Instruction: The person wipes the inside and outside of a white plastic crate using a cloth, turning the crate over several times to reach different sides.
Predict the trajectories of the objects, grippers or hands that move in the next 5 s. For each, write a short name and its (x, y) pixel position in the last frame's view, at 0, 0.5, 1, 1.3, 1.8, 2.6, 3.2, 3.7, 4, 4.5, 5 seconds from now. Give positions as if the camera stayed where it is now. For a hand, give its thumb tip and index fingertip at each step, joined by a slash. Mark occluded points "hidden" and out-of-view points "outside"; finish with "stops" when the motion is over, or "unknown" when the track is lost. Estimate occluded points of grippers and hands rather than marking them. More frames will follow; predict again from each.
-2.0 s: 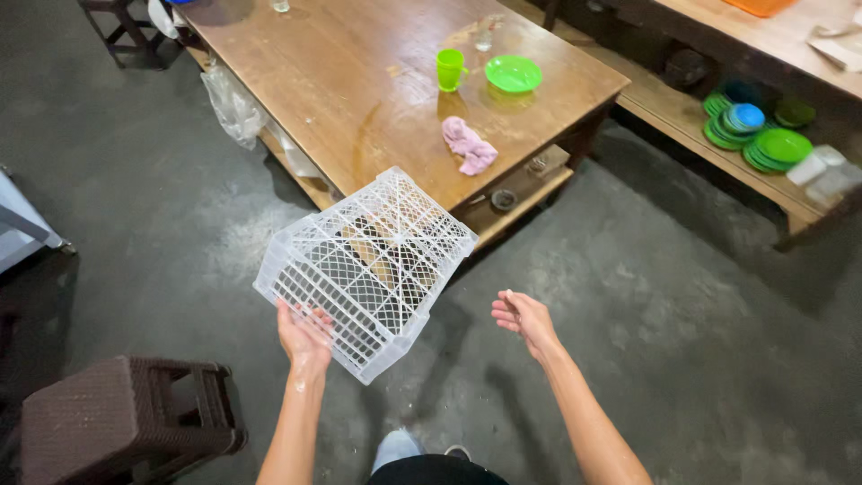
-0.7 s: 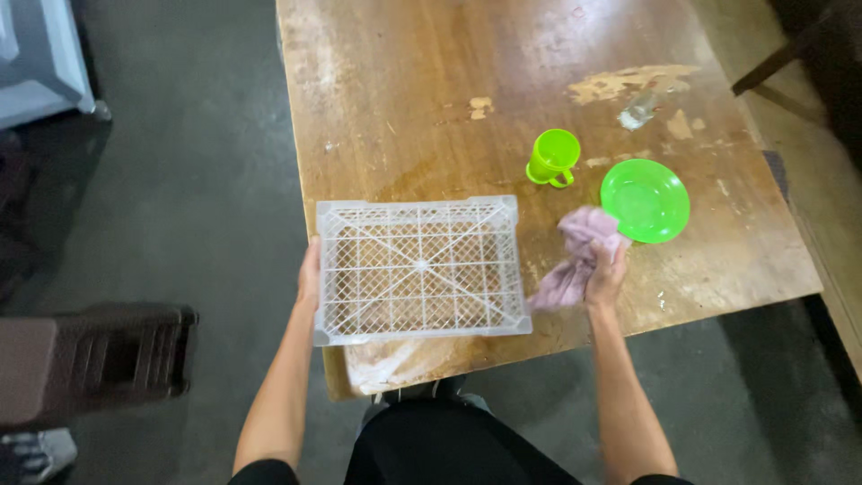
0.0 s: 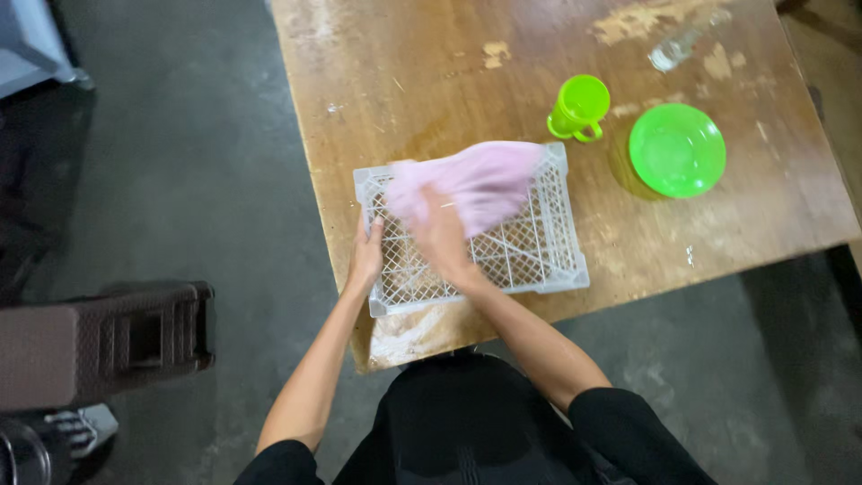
white plastic crate: (471, 232) (476, 235) (481, 242) (482, 243) (487, 240) (494, 258) (469, 268) (474, 263) (477, 262) (471, 257) (494, 248)
pink cloth: (467, 186) (522, 182) (491, 215) (415, 285) (515, 293) (558, 276) (572, 277) (573, 256) (595, 268) (621, 309) (639, 270)
left hand: (378, 222)/(371, 206) (381, 227)/(374, 207) (378, 232)/(374, 218) (381, 230)/(381, 216) (390, 227)/(382, 213) (535, 309)/(540, 289) (542, 262)/(527, 222) (543, 259)/(529, 218) (546, 258)/(531, 219) (543, 242)/(522, 205) (468, 227)/(425, 219)
right hand: (410, 218)/(420, 191) (506, 185)/(517, 171) (501, 226)/(505, 212) (395, 317)/(398, 295) (488, 303)/(497, 288) (542, 247)/(556, 232) (566, 255)/(580, 244) (570, 272)/(565, 257) (587, 265)/(580, 251) (569, 327)/(586, 303) (611, 268)/(624, 265)

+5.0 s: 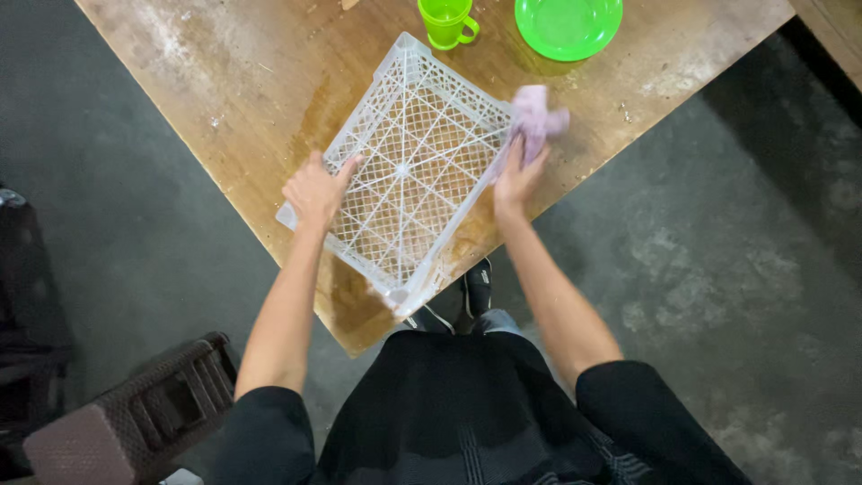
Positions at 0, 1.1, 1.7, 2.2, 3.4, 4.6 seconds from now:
white plastic crate: (401, 171) (375, 151) (352, 153) (352, 141) (346, 131) (396, 127)
pink cloth: (532, 124) (474, 205) (349, 241) (379, 259) (446, 213) (501, 174)
left hand: (363, 161)/(324, 173) (315, 176)/(312, 192) (300, 206)/(304, 198) (309, 194)/(300, 187) (337, 200)/(321, 204) (336, 198)/(312, 181)
right hand: (517, 137)/(532, 130) (463, 208)/(468, 195) (341, 284)/(334, 275) (386, 285)/(384, 259) (440, 231)/(440, 220) (494, 169)/(501, 166)

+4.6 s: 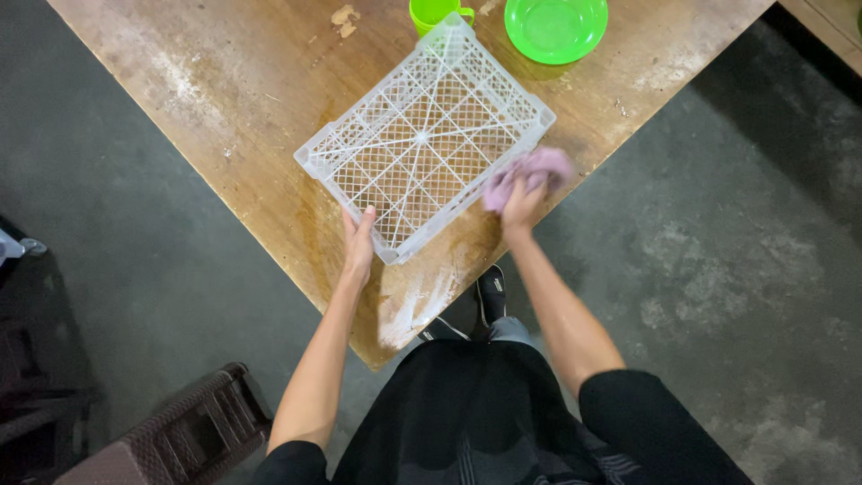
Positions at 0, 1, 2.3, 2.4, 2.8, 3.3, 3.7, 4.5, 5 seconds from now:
white plastic crate: (423, 137) (409, 153) (384, 183) (384, 186) (394, 175) (413, 179) (370, 187) (395, 180) (385, 182)
pink cloth: (525, 175) (378, 234) (426, 141) (427, 141) (327, 209) (336, 227) (472, 135) (396, 97) (324, 190)
left hand: (371, 207)/(345, 194) (355, 229)/(351, 218) (365, 290)/(308, 258) (334, 298)/(300, 255) (311, 250)/(255, 225) (313, 246)/(269, 224) (336, 287)/(298, 266) (325, 227)/(279, 207) (310, 246)/(265, 221)
right hand: (518, 171)/(524, 167) (410, 245)/(403, 228) (411, 206)/(411, 180) (410, 207)/(411, 177) (354, 264)/(325, 246) (359, 282)/(345, 261) (496, 146)/(495, 147) (381, 110)/(400, 82) (348, 188)/(330, 180)

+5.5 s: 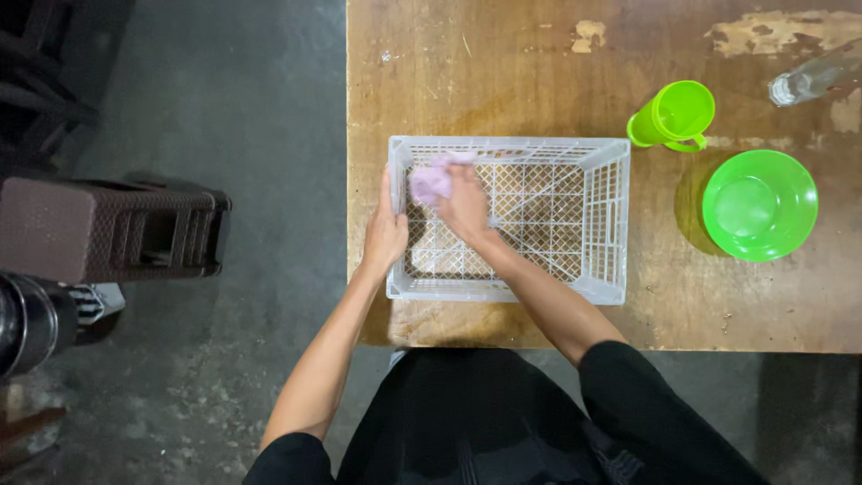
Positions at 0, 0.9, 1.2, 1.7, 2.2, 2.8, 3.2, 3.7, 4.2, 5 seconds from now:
white plastic crate: (508, 220) (509, 217) (509, 215) (509, 213) (510, 214) (500, 207) (503, 224) (506, 230) (511, 242) (490, 228)
pink cloth: (432, 182) (416, 172) (422, 170) (425, 132) (496, 128) (405, 133) (388, 180) (406, 272) (607, 337) (604, 185)
left hand: (399, 217)/(381, 165) (401, 208)/(382, 161) (401, 211)/(389, 162) (398, 206)/(388, 172) (403, 204)/(391, 165) (399, 260)/(382, 231) (387, 246)/(379, 215) (392, 233)/(393, 221) (409, 246)/(395, 204) (495, 301)/(504, 297)
right hand: (440, 195)/(452, 169) (415, 173)/(414, 157) (419, 182)/(425, 164) (437, 164)/(439, 133) (497, 136)/(501, 127) (419, 153)/(415, 126) (393, 217)/(385, 193) (401, 311)/(401, 292) (610, 357)/(635, 342) (585, 208)/(587, 196)

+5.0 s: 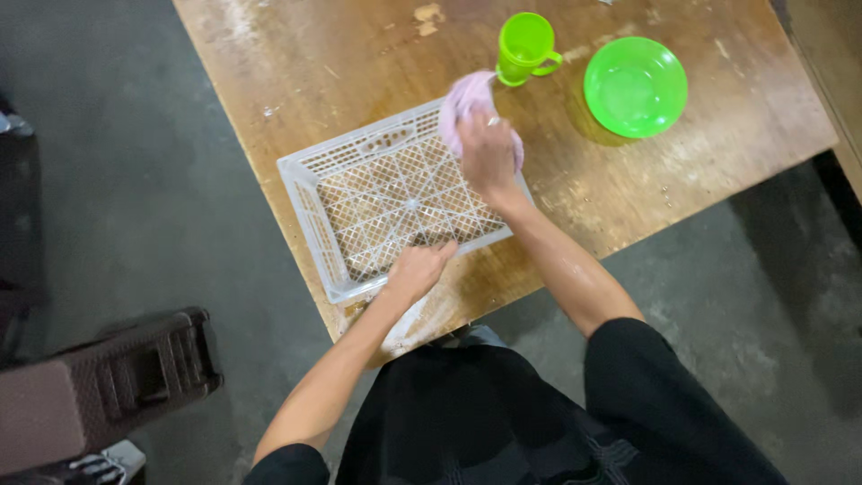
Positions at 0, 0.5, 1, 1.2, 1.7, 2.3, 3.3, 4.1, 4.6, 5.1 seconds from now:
white plastic crate: (404, 198) (398, 182) (398, 187) (401, 189) (405, 194) (410, 194) (404, 186) (388, 184) (390, 182) (396, 183)
pink cloth: (471, 115) (425, 135) (319, 181) (304, 162) (402, 123) (345, 154) (318, 203) (340, 254) (332, 244) (391, 259)
left hand: (441, 257)/(447, 250) (334, 221)/(279, 197) (305, 238)/(267, 202) (308, 241)/(269, 203) (311, 237)/(274, 196) (315, 236)/(283, 200) (307, 220)/(291, 205) (292, 223)/(284, 214) (293, 229)/(280, 218) (299, 224)/(285, 211)
right hand: (469, 141)/(465, 130) (426, 166)/(446, 124) (344, 197)/(336, 180) (332, 175)/(299, 166) (411, 123)/(404, 90) (362, 153)/(348, 139) (330, 218)/(312, 190) (349, 262)/(343, 255) (343, 257)/(343, 244) (418, 254)/(418, 251)

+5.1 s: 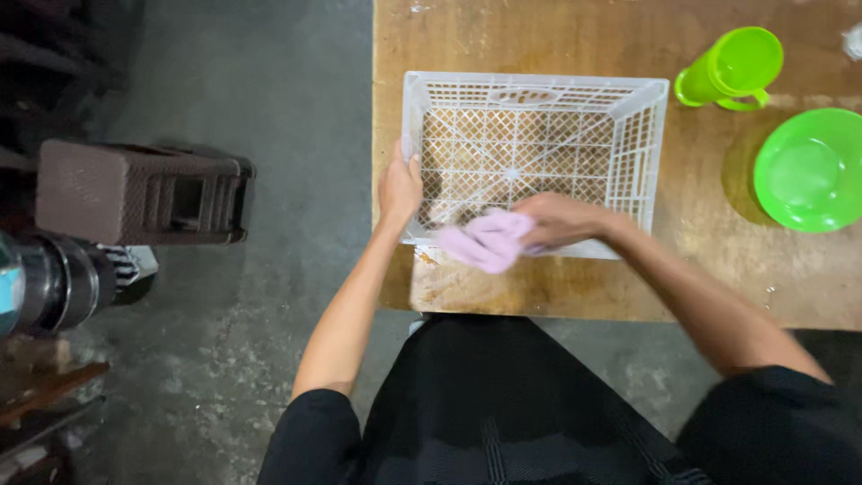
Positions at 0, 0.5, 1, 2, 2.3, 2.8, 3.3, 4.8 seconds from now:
white plastic crate: (529, 164) (531, 166) (545, 182) (538, 200) (538, 191) (546, 195) (544, 183) (605, 152)
pink cloth: (488, 240) (522, 152) (567, 154) (480, 231) (613, 270) (679, 250) (696, 214) (686, 298)
left hand: (414, 157)/(406, 137) (417, 161)/(404, 127) (426, 166)/(436, 113) (423, 160)/(440, 100) (426, 160)/(438, 103) (652, 255)/(636, 215) (638, 277)/(646, 222) (695, 229)/(719, 183)
right hand: (518, 250)/(517, 245) (525, 193)/(514, 157) (585, 186)/(578, 165) (503, 269)/(499, 260) (642, 281)/(642, 244) (698, 248)/(678, 236) (691, 206)/(700, 190) (696, 306)/(695, 294)

